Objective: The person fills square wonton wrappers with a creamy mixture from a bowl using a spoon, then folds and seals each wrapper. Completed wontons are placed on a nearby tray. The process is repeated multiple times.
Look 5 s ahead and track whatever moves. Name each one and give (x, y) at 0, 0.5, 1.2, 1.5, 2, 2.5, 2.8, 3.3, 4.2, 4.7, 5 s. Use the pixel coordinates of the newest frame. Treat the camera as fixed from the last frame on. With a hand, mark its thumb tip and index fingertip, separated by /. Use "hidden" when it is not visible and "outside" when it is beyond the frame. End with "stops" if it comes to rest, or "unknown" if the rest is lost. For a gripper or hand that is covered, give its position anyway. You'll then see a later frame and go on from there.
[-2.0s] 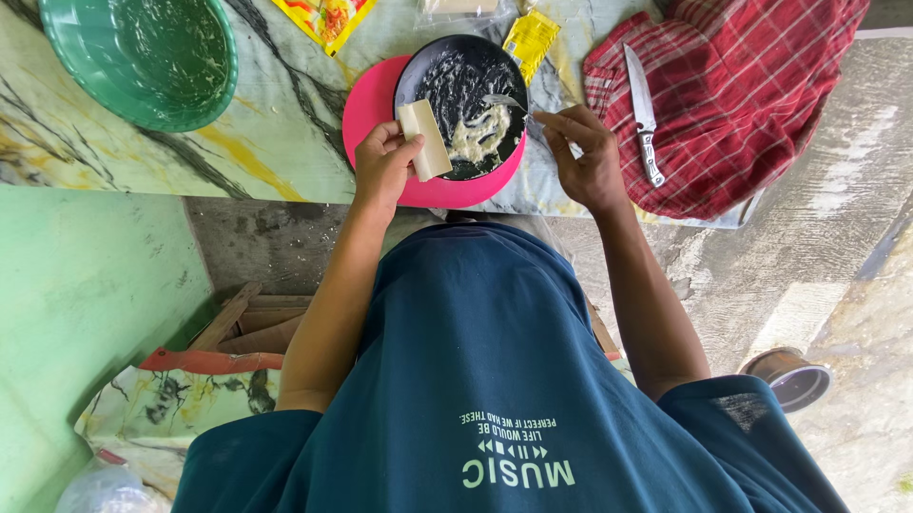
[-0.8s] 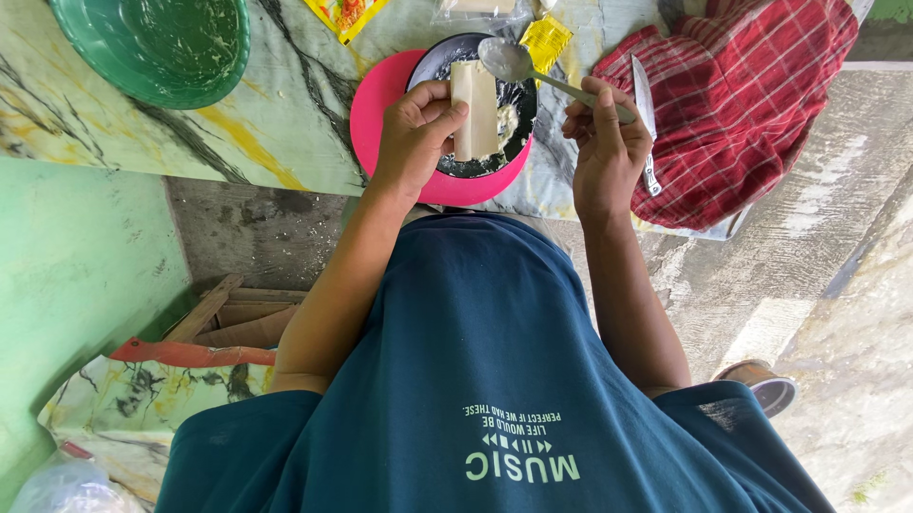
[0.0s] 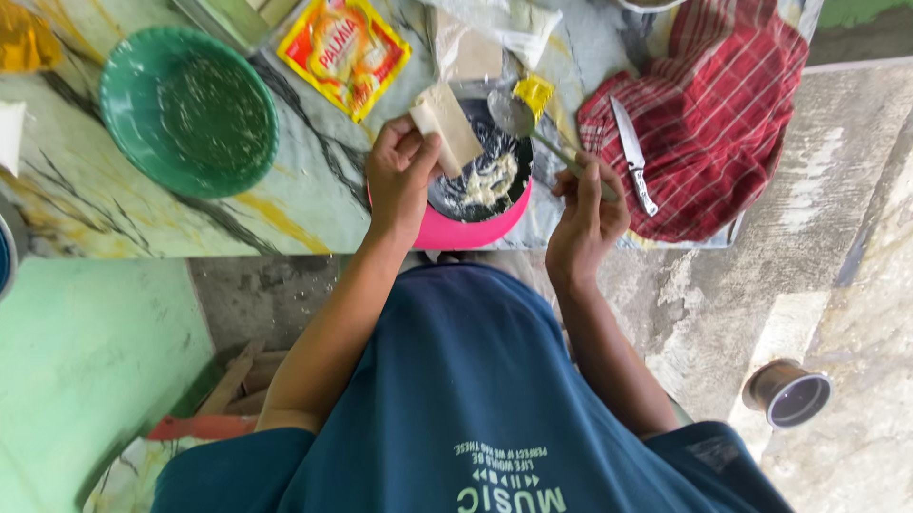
metal spoon: (549, 145) (521, 141) (345, 117) (292, 132) (322, 141) (365, 114) (432, 132) (561, 126) (589, 72) (588, 109) (565, 84)
rolled wonton wrapper: (448, 128) (435, 137) (285, 139) (255, 143) (239, 125) (282, 139) (345, 149) (402, 148) (507, 127) (469, 79) (482, 79)
left hand: (434, 138)/(427, 120) (423, 139)/(424, 116) (270, 145)/(274, 126) (226, 135)/(243, 122) (214, 124)/(232, 113) (257, 133)/(270, 123) (331, 139)/(337, 132) (395, 150)/(393, 132) (493, 122)/(497, 114) (451, 93)/(451, 79) (473, 89)/(469, 81)
right hand: (595, 173)/(582, 159) (564, 169)/(554, 150) (385, 143)/(382, 130) (333, 152)/(329, 140) (347, 149)/(345, 137) (403, 132)/(392, 123) (467, 142)/(458, 138) (585, 129)/(580, 127) (654, 60)/(629, 70) (654, 92)/(630, 103) (636, 87)/(611, 90)

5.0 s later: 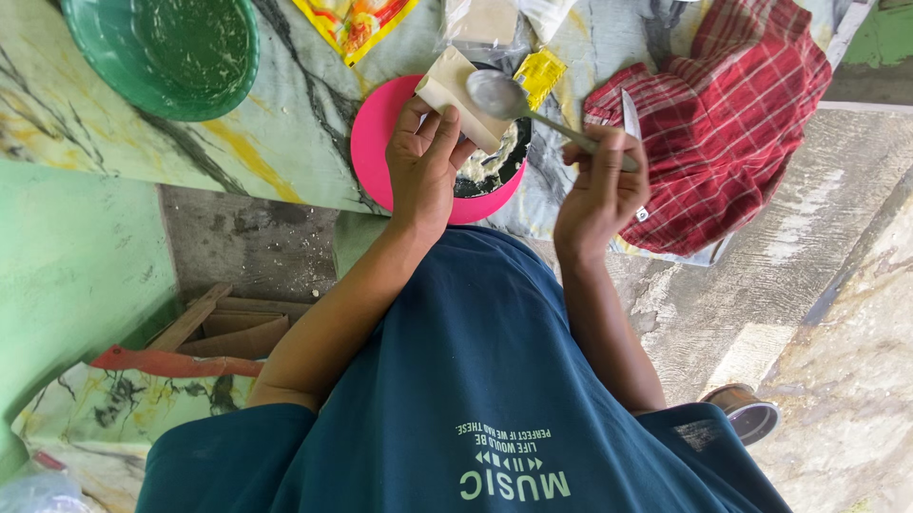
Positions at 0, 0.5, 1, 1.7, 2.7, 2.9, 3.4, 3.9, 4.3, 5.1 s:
metal spoon: (548, 123) (562, 125) (566, 103) (551, 125) (539, 121) (547, 122) (573, 167) (570, 133) (554, 127) (536, 133)
rolled wonton wrapper: (462, 100) (458, 96) (486, 129) (425, 67) (432, 83) (416, 82) (418, 102) (445, 102) (441, 108) (438, 108)
left hand: (451, 109)/(449, 98) (447, 104)/(447, 93) (471, 134)/(479, 119) (398, 84)/(406, 65) (412, 103)/(415, 72) (389, 104)/(392, 73) (396, 112)/(402, 96) (415, 112)/(425, 94) (420, 121)/(429, 100) (413, 114)/(428, 94)
right hand: (619, 143)/(594, 140) (633, 153)/(609, 145) (636, 133)/(609, 126) (609, 149)/(588, 140) (622, 144)/(598, 143) (593, 147)/(579, 142) (624, 182)/(605, 182) (636, 157)/(614, 149) (626, 150)/(601, 142) (619, 159)/(598, 148)

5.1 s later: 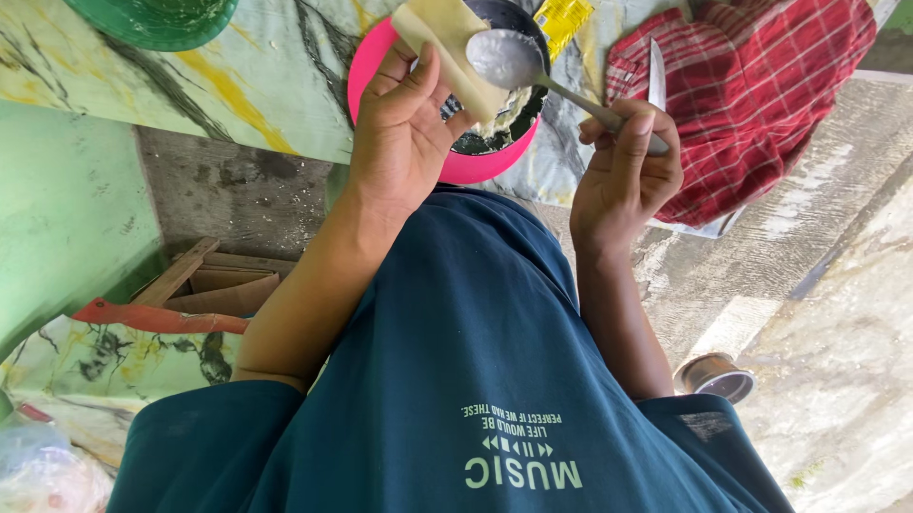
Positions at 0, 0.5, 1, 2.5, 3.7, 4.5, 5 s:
metal spoon: (559, 90) (558, 94) (530, 94) (609, 23) stops
rolled wonton wrapper: (451, 54) (429, 58) (453, 84) (463, 108) (372, 20) outside outside
left hand: (423, 60)/(440, 37) (426, 70)/(421, 48) (408, 59)/(437, 54) (462, 84)/(476, 81) (388, 24)/outside outside outside
right hand: (650, 124)/(626, 110) (620, 116)/(599, 108) (549, 124)/(566, 112) (477, 138)/(470, 129) (388, 63)/(381, 48) outside outside

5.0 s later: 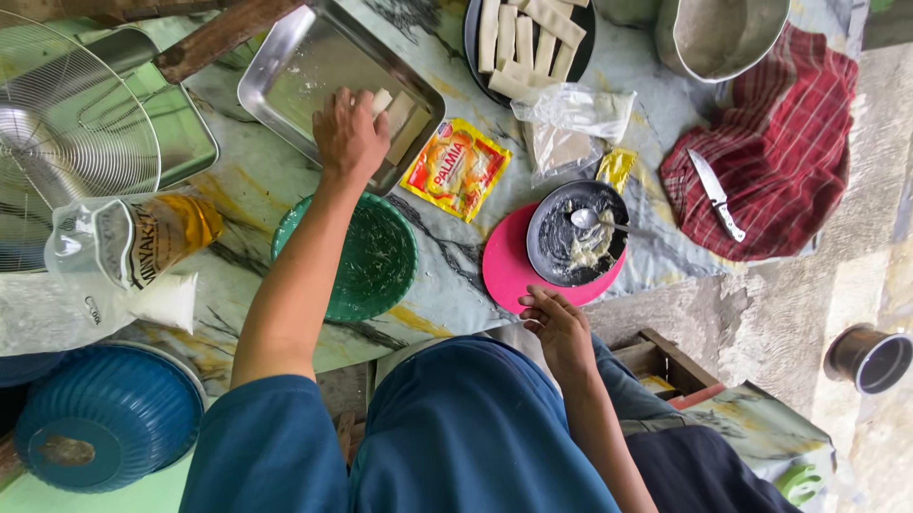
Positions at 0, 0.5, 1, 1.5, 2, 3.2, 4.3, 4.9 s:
metal spoon: (606, 224) (606, 224) (606, 224) (606, 224) (606, 224) (572, 237) (588, 264) (583, 276)
rolled wonton wrapper: (379, 103) (370, 85) (370, 85) (370, 85) hidden hidden hidden hidden
rolled wonton wrapper: hidden hidden hidden (522, 204) (548, 367) (525, 385) (553, 357) (558, 381)
left hand: (382, 116)/(367, 104) (388, 171)/(382, 155) (400, 193)/(396, 181) (482, 267)/(487, 250) (528, 359)/(524, 339) (528, 378)/(527, 369) (551, 363)/(545, 341) (556, 385)/(546, 365)
right hand: (545, 295)/(531, 288) (552, 104)/(557, 100) (530, 70)/(528, 47) (536, 217)/(538, 210) (564, 375)/(557, 381) (613, 295)/(597, 289) (658, 345)/(635, 341) (663, 384)/(641, 369)

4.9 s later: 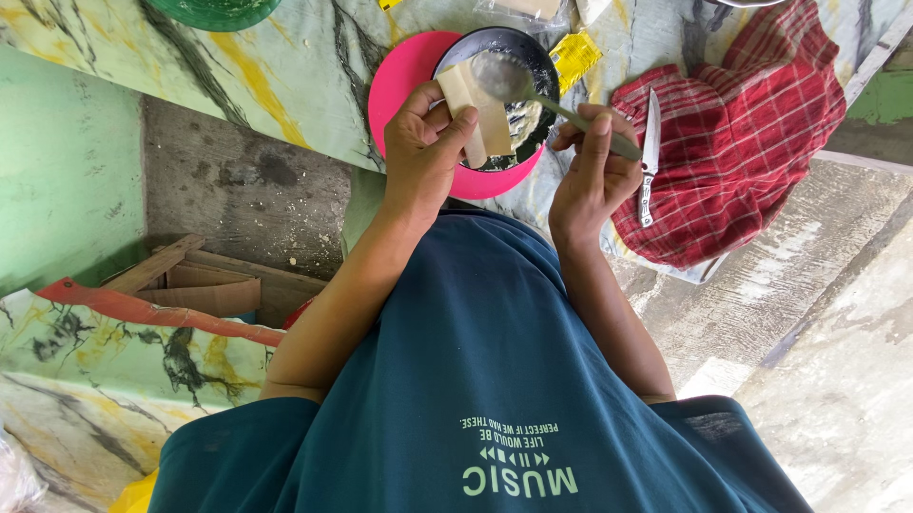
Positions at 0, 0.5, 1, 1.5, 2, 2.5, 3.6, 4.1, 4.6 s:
metal spoon: (548, 103) (548, 96) (529, 123) (518, 113) (540, 141) (551, 124) (550, 115) (540, 104) (531, 102)
rolled wonton wrapper: (475, 113) (479, 117) (453, 99) (450, 95) (393, 95) (432, 98) (475, 101) (452, 83) (426, 76)
left hand: (471, 110)/(467, 87) (486, 133)/(470, 86) (430, 97)/(441, 82) (426, 99)/(433, 87) (366, 102)/(375, 86) (408, 100)/(416, 86) (449, 105)/(466, 95) (429, 103)/(442, 79) (396, 94)/(412, 61)
right hand: (606, 124)/(585, 111) (601, 118)/(578, 105) (582, 141)/(560, 129) (573, 133)/(554, 121) (563, 140)/(554, 136) (608, 132)/(587, 132) (615, 134)/(592, 127) (606, 130)/(583, 122) (596, 127)/(575, 120)

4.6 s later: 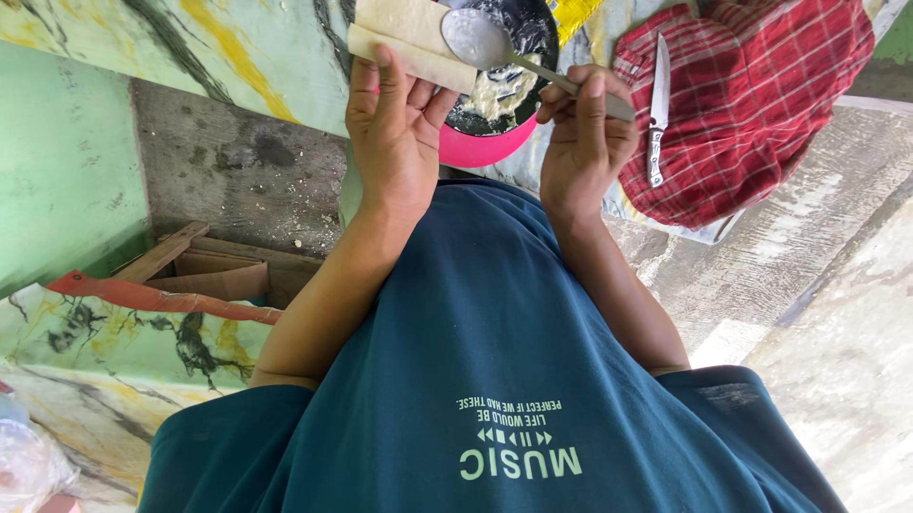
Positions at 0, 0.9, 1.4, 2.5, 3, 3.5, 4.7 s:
metal spoon: (531, 66) (553, 73) (538, 62) (567, 65) (531, 76) (523, 55) (559, 62)
rolled wonton wrapper: (414, 41) (446, 53) (465, 66) (429, 46) (419, 49) (448, 65) (401, 30)
left hand: (383, 63)/(398, 26) (423, 60)/(445, 54) (445, 77)/(462, 63) (399, 54)/(418, 51) (391, 61)/(405, 42) (420, 66)/(443, 80) (352, 40)/(370, 4)
right hand: (601, 90)/(578, 83) (621, 100)/(596, 90) (618, 87)/(589, 75) (633, 84)/(608, 71) (604, 97)/(581, 85) (592, 73)/(570, 57) (630, 87)/(604, 73)

